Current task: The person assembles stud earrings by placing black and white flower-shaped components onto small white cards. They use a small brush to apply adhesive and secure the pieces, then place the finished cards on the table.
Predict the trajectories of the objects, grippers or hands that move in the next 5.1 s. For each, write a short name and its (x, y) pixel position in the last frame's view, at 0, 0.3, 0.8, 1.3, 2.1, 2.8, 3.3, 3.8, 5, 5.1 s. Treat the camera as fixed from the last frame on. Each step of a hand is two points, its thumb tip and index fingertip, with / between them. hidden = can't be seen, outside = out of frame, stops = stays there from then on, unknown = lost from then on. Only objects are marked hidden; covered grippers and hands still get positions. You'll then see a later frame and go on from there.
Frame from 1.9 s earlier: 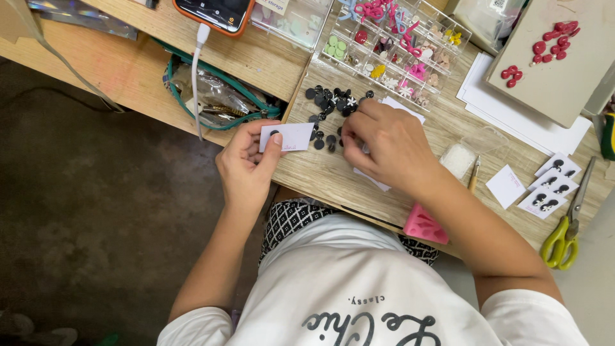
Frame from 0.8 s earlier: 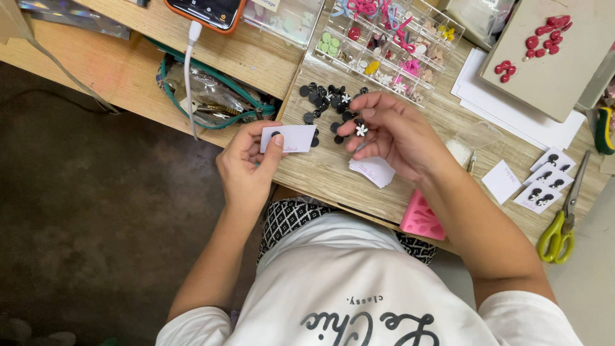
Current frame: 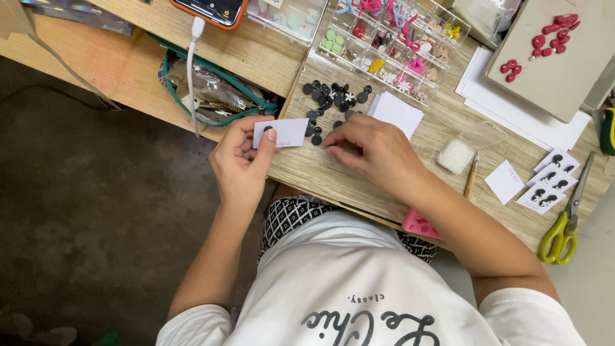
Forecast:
white earring card with pink writing: (281, 133) (280, 133) (280, 132) (276, 132) (278, 133) (273, 131) (276, 132) (344, 148) (475, 201) (469, 202)
black earring with white flower: (268, 132) (267, 131) (267, 131) (263, 130) (264, 131) (260, 130) (262, 130) (330, 142) (476, 195) (467, 195)
black earring with white flower: hidden hidden hidden hidden (313, 129) (313, 129) (309, 125) (388, 172) (495, 209) (491, 209)
left hand: (268, 130)/(269, 120) (268, 131)/(268, 120) (266, 130)/(267, 120) (264, 130)/(265, 120) (265, 131)/(266, 121) (262, 129)/(262, 119) (264, 131)/(265, 119) (332, 145)/(331, 130) (480, 198)/(484, 186) (475, 200)/(473, 187)
right hand: (327, 150)/(328, 144) (320, 149)/(323, 138) (321, 150)/(325, 146) (309, 138)/(311, 124) (331, 121)/(328, 115) (316, 120)/(314, 116) (316, 122)/(316, 116) (389, 170)/(384, 169) (485, 204)/(488, 194) (483, 204)/(484, 193)

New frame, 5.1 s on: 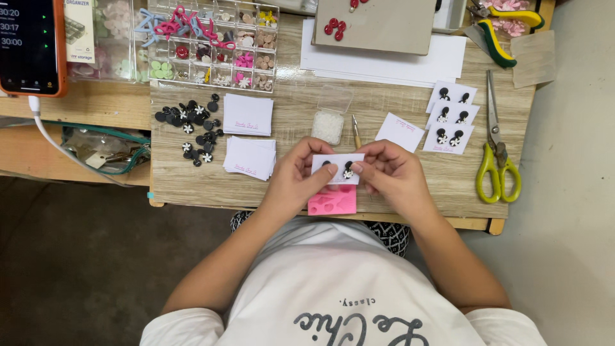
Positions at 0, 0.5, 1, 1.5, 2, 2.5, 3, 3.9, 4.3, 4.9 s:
white earring card with pink writing: (337, 169) (309, 169) (295, 161) (291, 159) (324, 163) (331, 171) (326, 172) (317, 166) (295, 150) (284, 145)
black earring with white flower: (326, 164) (297, 168) (284, 161) (279, 161) (301, 160) (308, 167) (308, 167) (302, 163) (283, 147) (273, 145)
black earring with white flower: (348, 170) (317, 167) (301, 156) hidden hidden hidden hidden (322, 168) (299, 149) (289, 143)
left hand: (333, 167)/(331, 154) (317, 169)/(313, 159) (305, 165)/(301, 155) (302, 161)/(298, 153) (328, 163)/(326, 156) (335, 175)/(333, 168) (335, 178)/(333, 166) (324, 171)/(318, 159) (294, 148)/(297, 135) (272, 147)/(285, 132)
right hand: (356, 167)/(357, 156) (342, 130)/(341, 126) (328, 126)/(331, 125) (326, 127)/(331, 125) (344, 152)/(344, 153) (347, 164)/(347, 165) (343, 170)/(339, 170) (332, 162)/(330, 161) (325, 130)/(324, 122) (321, 131)/(323, 128)

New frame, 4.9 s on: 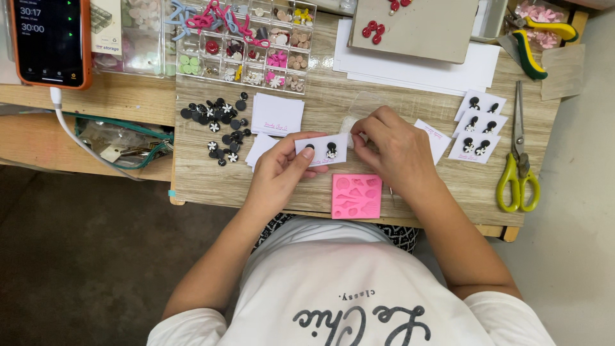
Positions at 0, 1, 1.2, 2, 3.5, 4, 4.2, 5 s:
white earring card with pink writing: (321, 150) (352, 169) (352, 170) (351, 167) (371, 185) (372, 184) (371, 184) (379, 184)
black earring with white flower: (309, 149) hidden hidden (337, 160) hidden hidden (351, 175) (365, 176)
black earring with white flower: (332, 150) (359, 174) (359, 176) (358, 172) (378, 191) (376, 189) (375, 191) (382, 192)
left hand: (309, 152)/(321, 136) (343, 163)/(357, 160) (343, 166)/(357, 162) (337, 161)/(353, 156) (355, 177)/(356, 169) (355, 177)/(356, 169) (356, 178)/(357, 170) (363, 176)/(361, 165)
right hand: (356, 136)/(359, 134) (361, 142)/(365, 139) (364, 139)/(367, 138) (362, 141)/(365, 140) (370, 167)/(368, 164) (367, 168)/(366, 166) (367, 170)/(367, 167) (375, 171)/(371, 168)

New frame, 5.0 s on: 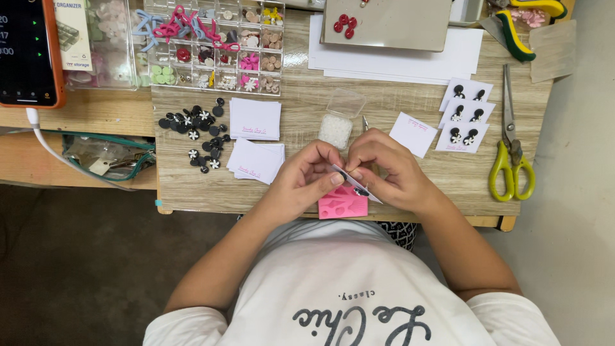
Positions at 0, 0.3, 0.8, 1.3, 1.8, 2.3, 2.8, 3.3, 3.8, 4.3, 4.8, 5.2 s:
white earring card with pink writing: (357, 184) (356, 182) (346, 179) (390, 181) (462, 171) (469, 158) (463, 151) (469, 141) (461, 146) stops
black earring with white flower: (343, 176) (343, 173) (333, 171) (376, 172) (444, 170) (457, 155) (452, 149) (457, 139) (454, 144) stops
black earring with white flower: (361, 191) (360, 191) (351, 186) (392, 187) (464, 174) (471, 159) (466, 153) (472, 143) stops
white card with black earring pair: (461, 137) (461, 137) (461, 137) (461, 137) (461, 137) (461, 137) (461, 137) (474, 118) stops
white card with black earring pair: (467, 112) (467, 112) (467, 112) (467, 112) (467, 112) (467, 112) (467, 112) (478, 100) stops
left hand: (341, 176)/(340, 165) (342, 174)/(341, 164) (332, 171)/(327, 161) (384, 174)/(381, 162) (457, 171)/(451, 162) (462, 154)/(465, 140) (456, 161)/(459, 149) (459, 152)/(461, 141) (428, 154)/(431, 152) (348, 165)/(349, 160) (303, 184)/(301, 180) (239, 189)/(237, 180)
right hand: (351, 171)/(347, 167) (354, 170)/(351, 168) (341, 166)/(339, 163) (394, 164)/(393, 162) (492, 177)/(490, 164) (500, 157)/(496, 147) (481, 166)/(494, 143) (487, 154)/(502, 130) (477, 141)/(473, 134) (398, 155)/(398, 151) (358, 176)/(358, 168) (310, 177)/(310, 171)

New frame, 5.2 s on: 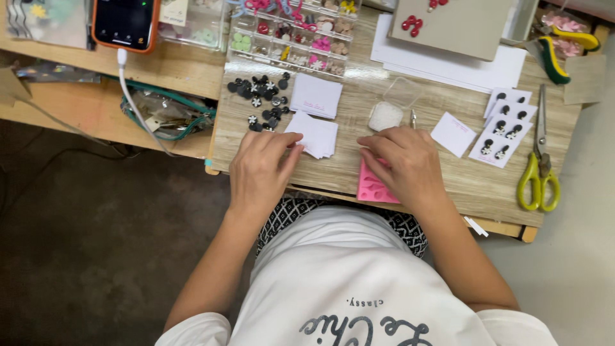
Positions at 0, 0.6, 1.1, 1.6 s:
left hand: (299, 149)/(300, 140) (283, 147)/(278, 130) (273, 142)/(272, 130) (292, 135)/(287, 126)
right hand: (363, 150)/(364, 144) (311, 157)/(318, 126) (320, 157)/(321, 123) (320, 158)/(326, 125)

